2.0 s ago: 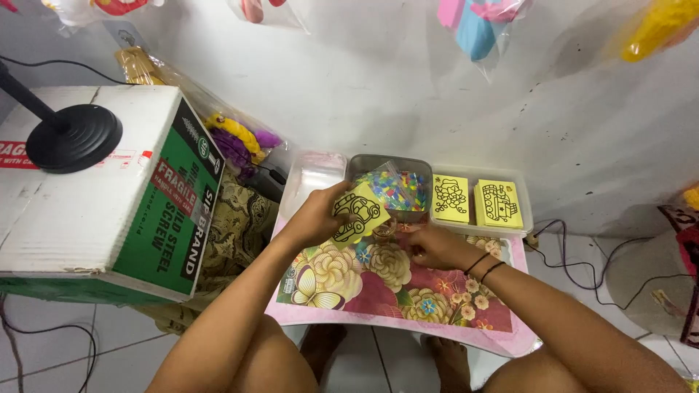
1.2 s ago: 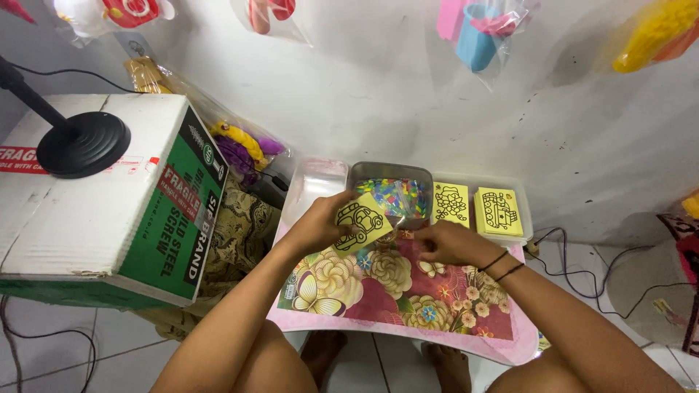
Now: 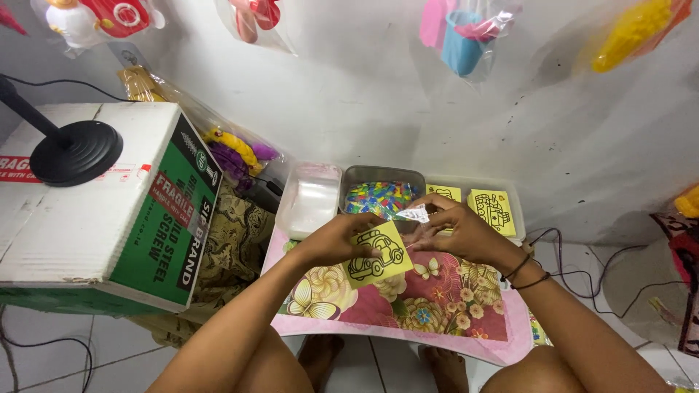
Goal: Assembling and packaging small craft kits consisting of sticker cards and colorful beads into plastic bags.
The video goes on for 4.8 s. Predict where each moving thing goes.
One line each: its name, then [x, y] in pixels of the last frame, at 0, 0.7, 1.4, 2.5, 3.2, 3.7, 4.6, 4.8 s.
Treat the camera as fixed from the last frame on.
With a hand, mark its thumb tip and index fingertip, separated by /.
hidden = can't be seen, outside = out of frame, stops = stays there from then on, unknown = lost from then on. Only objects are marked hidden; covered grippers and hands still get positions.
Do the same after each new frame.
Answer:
yellow car card in clear plastic bag: [379, 253] [379, 255] [381, 254] [347, 209] [344, 211] [351, 221] [367, 241] [373, 248]
small packet of colorful beads: hidden hidden hidden hidden hidden [411, 204] [406, 224] [404, 232]
left hand: [378, 254]/[382, 229] [384, 259]/[385, 233] [385, 255]/[388, 229] [350, 211]/[341, 181] [348, 215]/[342, 187] [352, 226]/[350, 196] [366, 246]/[372, 214] [376, 248]/[381, 219]
right hand: [414, 246]/[411, 240] [403, 256]/[403, 249] [407, 257]/[405, 251] [403, 227]/[400, 222] [402, 229]/[403, 218] [417, 207]/[421, 202] [427, 222]/[416, 210] [415, 234]/[409, 210]

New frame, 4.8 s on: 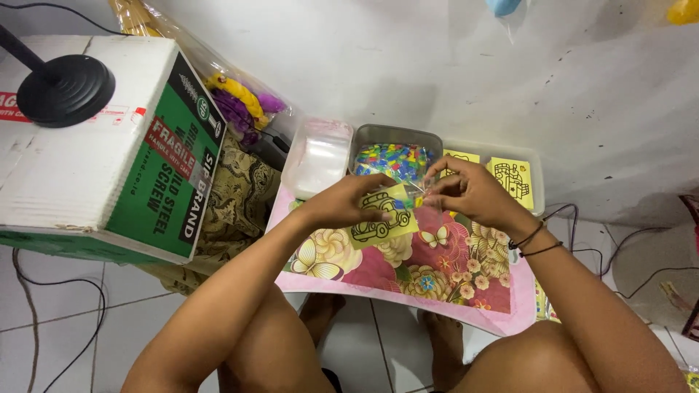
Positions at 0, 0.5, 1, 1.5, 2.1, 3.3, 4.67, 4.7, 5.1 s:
yellow car card in clear plastic bag: [383, 215] [388, 226] [395, 223] [399, 224] [398, 189] [395, 187] [398, 204] stops
small packet of colorful beads: [418, 200] [392, 208] [391, 211] [389, 211] [375, 192] [378, 202] [381, 217] stops
left hand: [387, 215]/[394, 185] [394, 217]/[397, 201] [384, 223]/[388, 207] [391, 223]/[395, 207] [379, 199]/[376, 182] [372, 199]/[388, 163] [377, 174]/[375, 175] [378, 175]/[375, 175] [376, 167]/[372, 147]
right hand: [430, 202]/[426, 177] [405, 215]/[405, 185] [410, 213]/[420, 213] [404, 211]/[409, 206] [470, 141]/[439, 160] [422, 192]/[422, 188] [426, 186]/[441, 126] [426, 187]/[439, 127] [430, 184]/[445, 125]

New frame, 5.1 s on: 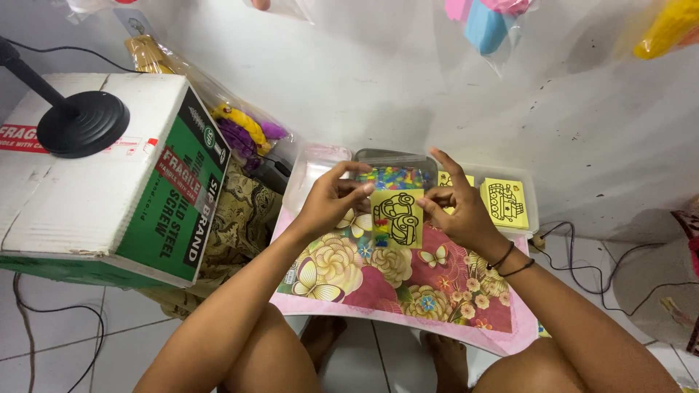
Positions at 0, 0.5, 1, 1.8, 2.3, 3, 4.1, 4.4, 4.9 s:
yellow car card in clear plastic bag: [398, 218] [398, 210] [395, 209] [403, 236] [410, 239] [427, 240] [607, 292] [581, 308] [542, 305]
small packet of colorful beads: [381, 231] [380, 222] [384, 234] [389, 253] [394, 255] [412, 259] [589, 300] [564, 311] hidden
left hand: [372, 187]/[368, 168] [369, 189]/[374, 181] [372, 192]/[371, 190] [379, 212]/[379, 213] [390, 220]/[388, 219] [383, 222]/[381, 230] [269, 253]/[277, 252] [274, 254]/[280, 252] [284, 247]/[291, 248]
right hand: [424, 201]/[435, 147] [422, 197]/[413, 177] [419, 200]/[418, 194] [424, 209]/[420, 210] [433, 225]/[431, 214] [453, 223]/[450, 213] [633, 284]/[632, 280] [603, 302]/[600, 299] [560, 297]/[556, 300]

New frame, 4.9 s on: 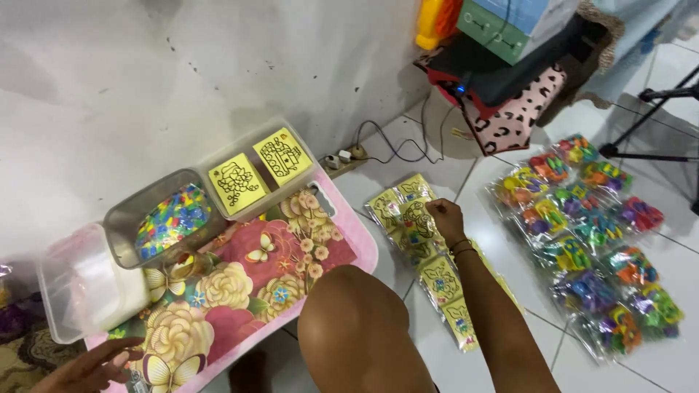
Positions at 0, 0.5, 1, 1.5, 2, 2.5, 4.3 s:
yellow car card in clear plastic bag: [418, 222] [409, 221] [406, 215] [405, 213] [406, 215] [403, 216] [402, 220]
left hand: [118, 359]/[139, 346] [130, 375]/[155, 348] [138, 342]/[157, 338] [140, 341]/[158, 337] [139, 353]/[157, 336] [122, 353]/[140, 326] [76, 342]/[90, 336]
right hand: [427, 205]/[427, 209] [417, 213]/[420, 208] [397, 231]/[396, 215] [396, 228]/[392, 217] [399, 233]/[393, 219] [396, 230]/[392, 219] [446, 243]/[444, 235]

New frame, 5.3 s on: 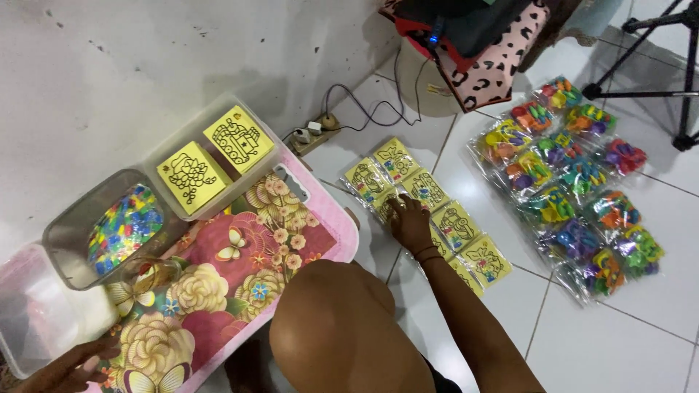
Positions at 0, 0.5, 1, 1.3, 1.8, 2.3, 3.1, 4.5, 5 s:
left hand: [93, 354]/[110, 348] [96, 354]/[110, 349] [98, 351]/[113, 344] [92, 351]/[108, 344] [89, 350]/[105, 342] [80, 345]/[98, 337] [79, 346]/[97, 334] [72, 367]/[95, 349] [80, 367]/[102, 356]
right hand: [394, 219]/[391, 200] [445, 225]/[445, 210] [419, 252]/[416, 237] [412, 252]/[407, 235] [442, 257]/[438, 244] [440, 290]/[436, 271] [464, 262]/[464, 246] [389, 223]/[379, 210] [383, 204]/[378, 195]

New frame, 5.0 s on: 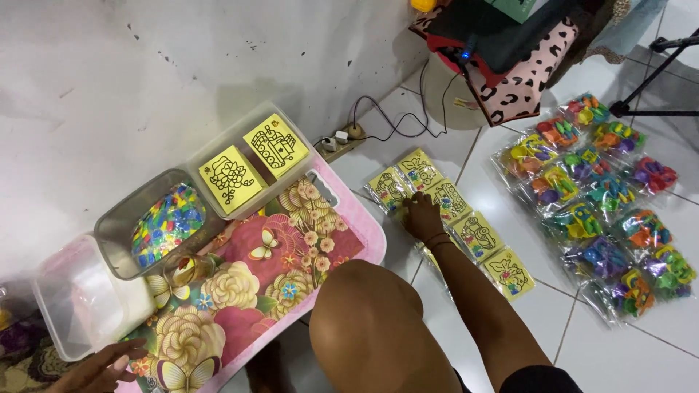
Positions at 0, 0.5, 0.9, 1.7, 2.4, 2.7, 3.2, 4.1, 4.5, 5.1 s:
left hand: [121, 356]/[139, 347] [131, 356]/[148, 346] [130, 356]/[148, 346] [124, 359]/[141, 347] [120, 359]/[135, 348] [125, 365]/[140, 345] [128, 355]/[143, 345] [47, 286]/[49, 271] [115, 278]/[120, 270] [131, 289]/[125, 281]
right hand: [409, 214]/[404, 204] [395, 197]/[389, 193] [400, 208]/[391, 193] [409, 224]/[406, 216] [425, 222]/[419, 209] [446, 217]/[445, 200] [449, 219]/[448, 198] [319, 182]/[307, 163] [262, 238]/[252, 231] [281, 240]/[282, 236]

